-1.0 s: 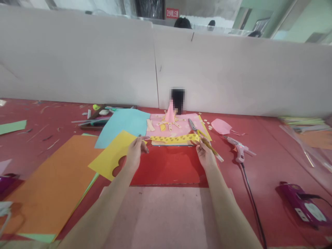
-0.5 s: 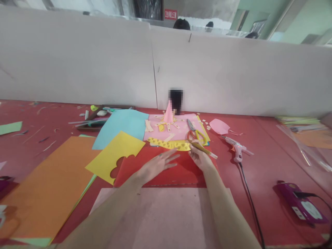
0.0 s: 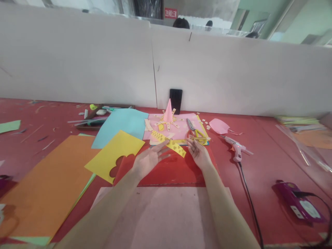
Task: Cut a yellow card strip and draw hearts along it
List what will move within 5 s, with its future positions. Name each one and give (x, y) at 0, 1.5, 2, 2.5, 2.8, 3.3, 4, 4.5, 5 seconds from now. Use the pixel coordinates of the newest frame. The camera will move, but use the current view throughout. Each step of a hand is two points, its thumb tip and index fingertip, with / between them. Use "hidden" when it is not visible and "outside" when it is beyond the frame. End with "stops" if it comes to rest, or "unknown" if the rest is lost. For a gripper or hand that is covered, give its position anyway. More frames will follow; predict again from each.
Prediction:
yellow card strip with hearts: (169, 143) (166, 138) (174, 144) (172, 142) (171, 141) (173, 140) (172, 155) (174, 191) (174, 192)
left hand: (152, 146)/(167, 142) (139, 137)/(145, 130) (153, 145)/(151, 133) (149, 143)/(146, 138) (146, 142)/(140, 133) (141, 139)/(141, 138) (148, 140)/(148, 143) (171, 168)/(168, 170) (173, 175)/(174, 174)
right hand: (194, 141)/(192, 138) (188, 144)/(190, 142) (190, 145)/(188, 147) (187, 144)/(187, 145) (190, 142)/(190, 143) (195, 140)/(196, 142) (195, 142)/(195, 145) (177, 169)/(180, 164) (176, 173)/(177, 169)

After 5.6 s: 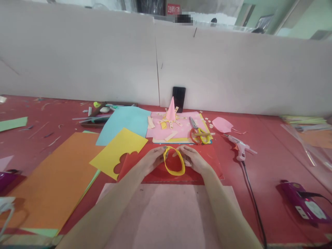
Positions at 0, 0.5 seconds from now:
yellow card strip with hearts: (175, 173) (174, 153)
left hand: (166, 148)/(166, 153) (160, 142)/(161, 145)
right hand: (182, 149)/(179, 151) (190, 144)/(186, 142)

